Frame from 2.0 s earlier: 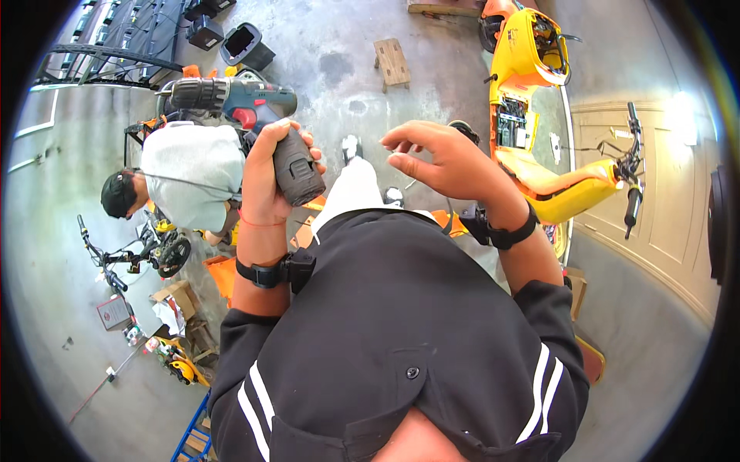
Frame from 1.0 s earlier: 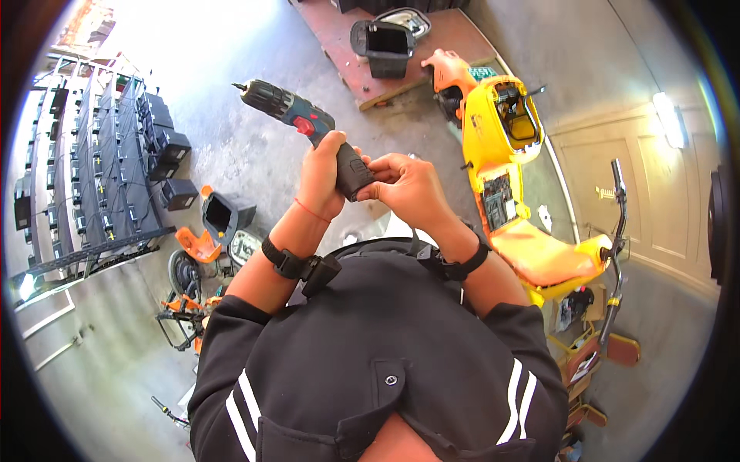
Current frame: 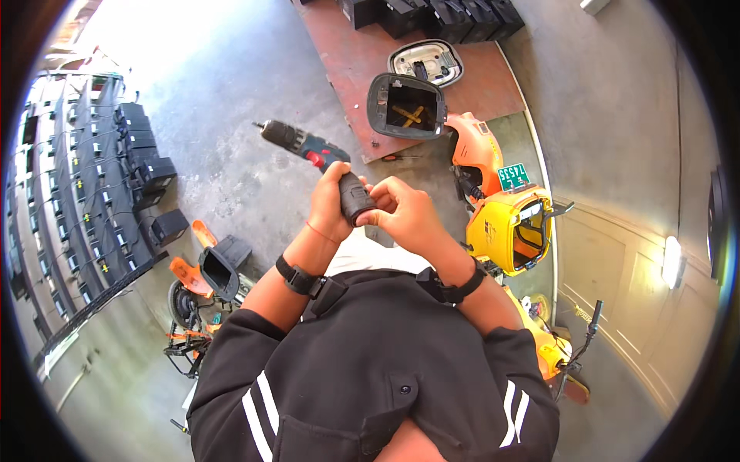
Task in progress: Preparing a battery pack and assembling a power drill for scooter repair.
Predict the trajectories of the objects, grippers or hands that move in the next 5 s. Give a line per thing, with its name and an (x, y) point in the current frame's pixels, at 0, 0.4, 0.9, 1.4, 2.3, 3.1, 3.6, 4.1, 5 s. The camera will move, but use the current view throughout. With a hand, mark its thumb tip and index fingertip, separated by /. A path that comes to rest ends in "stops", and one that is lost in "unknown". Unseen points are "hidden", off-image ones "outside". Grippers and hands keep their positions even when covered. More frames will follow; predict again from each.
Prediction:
blue and black cordless drill: (325, 161) (312, 144) (317, 152) (333, 151) (392, 185) (441, 211) (477, 250) (489, 252) (488, 260)
roll of clear packing tape: hidden (375, 96) (375, 96) (345, 123) (435, 217) (463, 240) (489, 272) (496, 276) (488, 287)
left hand: (346, 160)/(355, 169) (325, 140)/(333, 144) (320, 154)/(329, 156) (326, 150)/(342, 149) (397, 192)/(405, 190) (444, 230)/(455, 222) (473, 256)/(481, 251) (487, 259)/(490, 256) (486, 269)/(485, 272)
right hand: (363, 213)/(373, 193) (375, 160)/(380, 158) (366, 108)/(375, 99) (349, 129)/(348, 124) (450, 215)/(445, 202) (483, 244)/(484, 234) (489, 273)/(500, 267) (481, 275)/(510, 277) (481, 285)/(496, 286)

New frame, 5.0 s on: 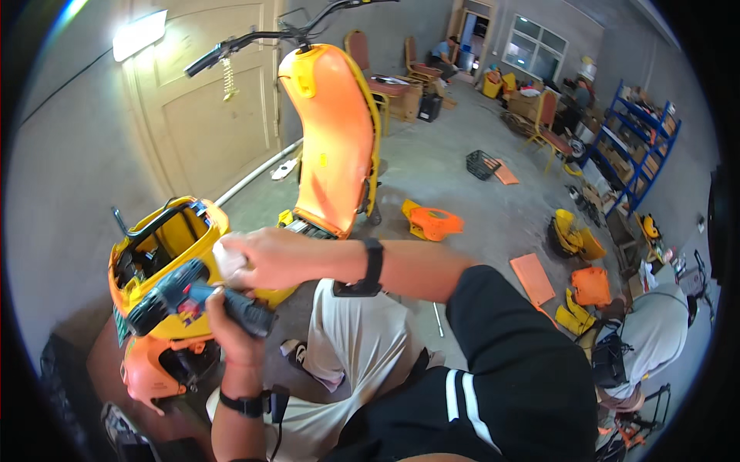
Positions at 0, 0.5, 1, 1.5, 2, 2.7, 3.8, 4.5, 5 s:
blue and black cordless drill: (201, 296) (205, 287) (171, 309) (146, 304) (159, 290) (182, 270) (169, 290) (172, 288) (174, 287)
roll of clear packing tape: (234, 262) (245, 267) (202, 275) (174, 269) (193, 255) (226, 242) (210, 261) (209, 265) (208, 267)
left hand: (217, 289)/(229, 284) (227, 286)/(235, 280) (185, 301)/(198, 294) (161, 290)/(170, 285) (176, 283)/(183, 276) (195, 270)/(211, 260) (185, 284)/(199, 276) (201, 283)/(202, 278) (216, 288)/(206, 276)
right hand: (240, 281)/(231, 248) (254, 275)/(242, 240) (210, 278)/(190, 247) (183, 272)/(166, 242) (210, 264)/(188, 232) (234, 211)/(222, 212) (218, 255)/(215, 231) (226, 259)/(215, 240) (221, 260)/(219, 248)

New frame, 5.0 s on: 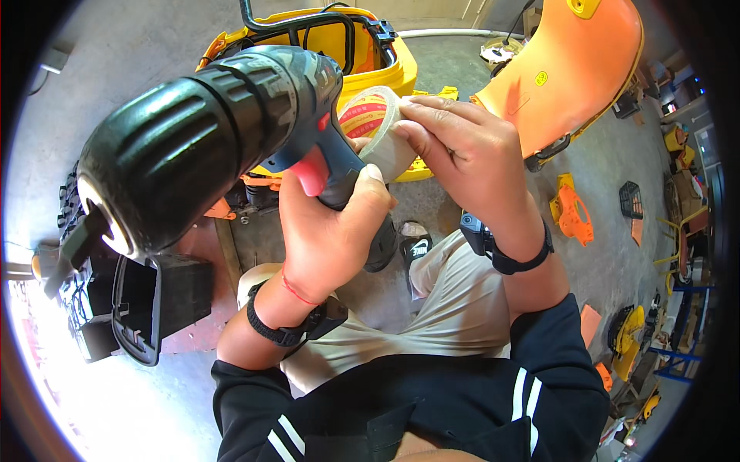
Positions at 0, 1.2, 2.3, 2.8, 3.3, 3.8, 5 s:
blue and black cordless drill: (295, 133) (292, 139) (299, 151) (297, 151) (287, 149) stops
roll of clear packing tape: (376, 129) (371, 127) (405, 151) (395, 151) (383, 150) (381, 147) (377, 142)
left hand: (375, 174)/(364, 142) (374, 176)/(362, 142) (339, 177)/(356, 165) (334, 169)/(349, 165) (329, 174)/(342, 161) (323, 169)/(339, 158) (331, 173)/(340, 158)
right hand: (404, 131)/(412, 110) (409, 128)/(415, 123) (455, 93)/(446, 92) (435, 162)/(437, 137) (434, 156)/(432, 144) (428, 153)/(426, 140) (423, 144)/(434, 137)

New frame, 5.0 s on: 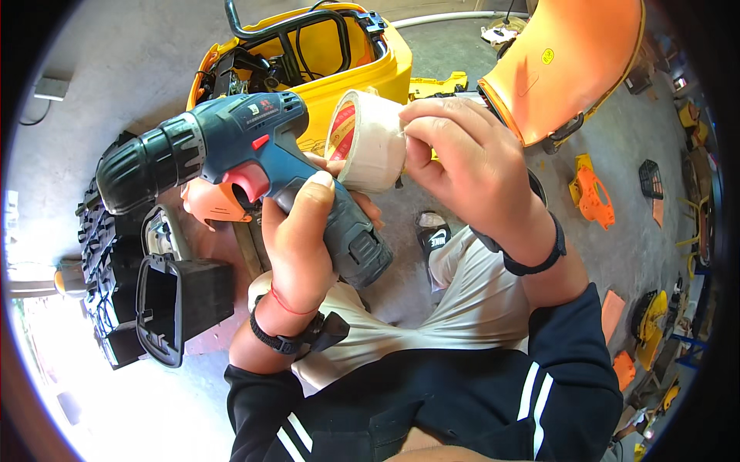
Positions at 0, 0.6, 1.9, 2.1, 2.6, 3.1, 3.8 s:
blue and black cordless drill: (273, 159) (304, 161) (296, 162) (296, 162) (298, 170) (289, 163) (284, 162)
roll of clear packing tape: (365, 141) (401, 165) (395, 164) (392, 164) (386, 162) stops
left hand: (320, 177)/(332, 160) (337, 178)/(351, 173) (329, 183)/(345, 176) (331, 183)/(346, 176) (352, 201)/(346, 171) (338, 188)/(341, 171) (335, 192)/(338, 169)
right hand: (415, 137)/(424, 129) (447, 150)/(441, 118) (453, 105)/(421, 101) (431, 141)/(417, 112) (427, 146)/(423, 130) (427, 142)/(421, 128) (426, 137)/(417, 126)

